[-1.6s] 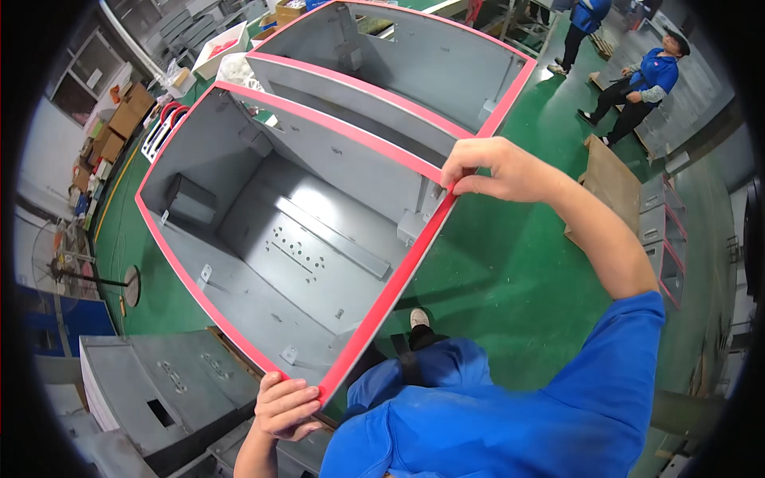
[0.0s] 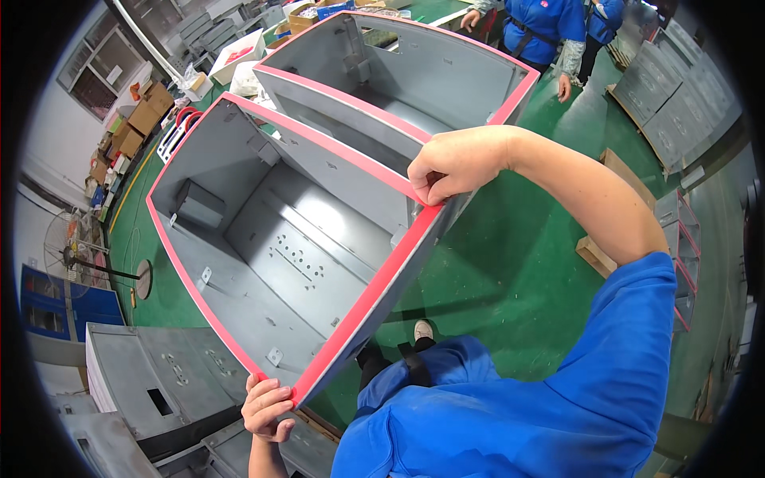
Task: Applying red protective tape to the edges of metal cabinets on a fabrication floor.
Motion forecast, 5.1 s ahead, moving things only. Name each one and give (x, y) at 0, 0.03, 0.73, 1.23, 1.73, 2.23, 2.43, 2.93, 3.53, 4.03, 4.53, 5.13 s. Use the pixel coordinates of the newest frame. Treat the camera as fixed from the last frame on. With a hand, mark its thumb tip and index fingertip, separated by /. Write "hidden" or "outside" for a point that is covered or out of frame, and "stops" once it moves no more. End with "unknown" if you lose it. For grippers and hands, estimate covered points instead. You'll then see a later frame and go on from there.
gray metal cabinet with red-taped edges: (293, 243) (293, 243) (292, 242) (292, 245) (290, 250) (260, 264) (240, 266) (231, 279) (256, 268) (260, 264) (259, 267) (247, 275)
right hand: (439, 200)/(437, 200) (439, 200)/(437, 200) (439, 200)/(438, 199) (438, 201)/(439, 198) (442, 193)/(435, 190) (444, 185)/(443, 189) (451, 181)/(450, 187) (488, 198)/(481, 197) (455, 265)/(456, 248) (427, 270)/(402, 243) (415, 283)/(385, 255) (333, 393)/(316, 372)

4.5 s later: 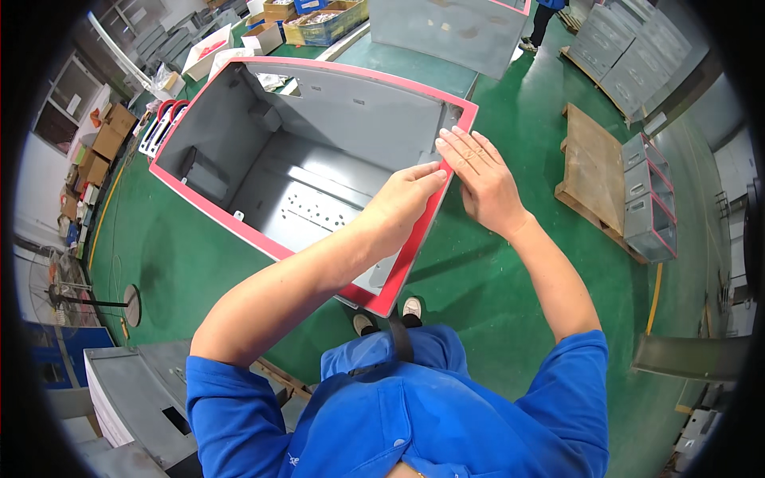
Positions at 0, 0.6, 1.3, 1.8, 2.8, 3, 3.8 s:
gray metal cabinet with red-taped edges: (316, 179) (319, 172) (314, 177) (314, 180) (319, 166) (310, 168) (281, 156)
left hand: (443, 173)/(446, 169) (378, 300)/(383, 270) (370, 317)/(374, 310) (374, 318)/(377, 309) (377, 318)/(394, 305) (379, 321)/(393, 309) (168, 205)/(156, 188)
right hand: (467, 171)/(445, 143) (417, 291)/(397, 270) (410, 297)/(400, 287) (409, 303)/(397, 293) (484, 131)/(470, 103) (482, 133)/(470, 104) (418, 215)/(469, 177)

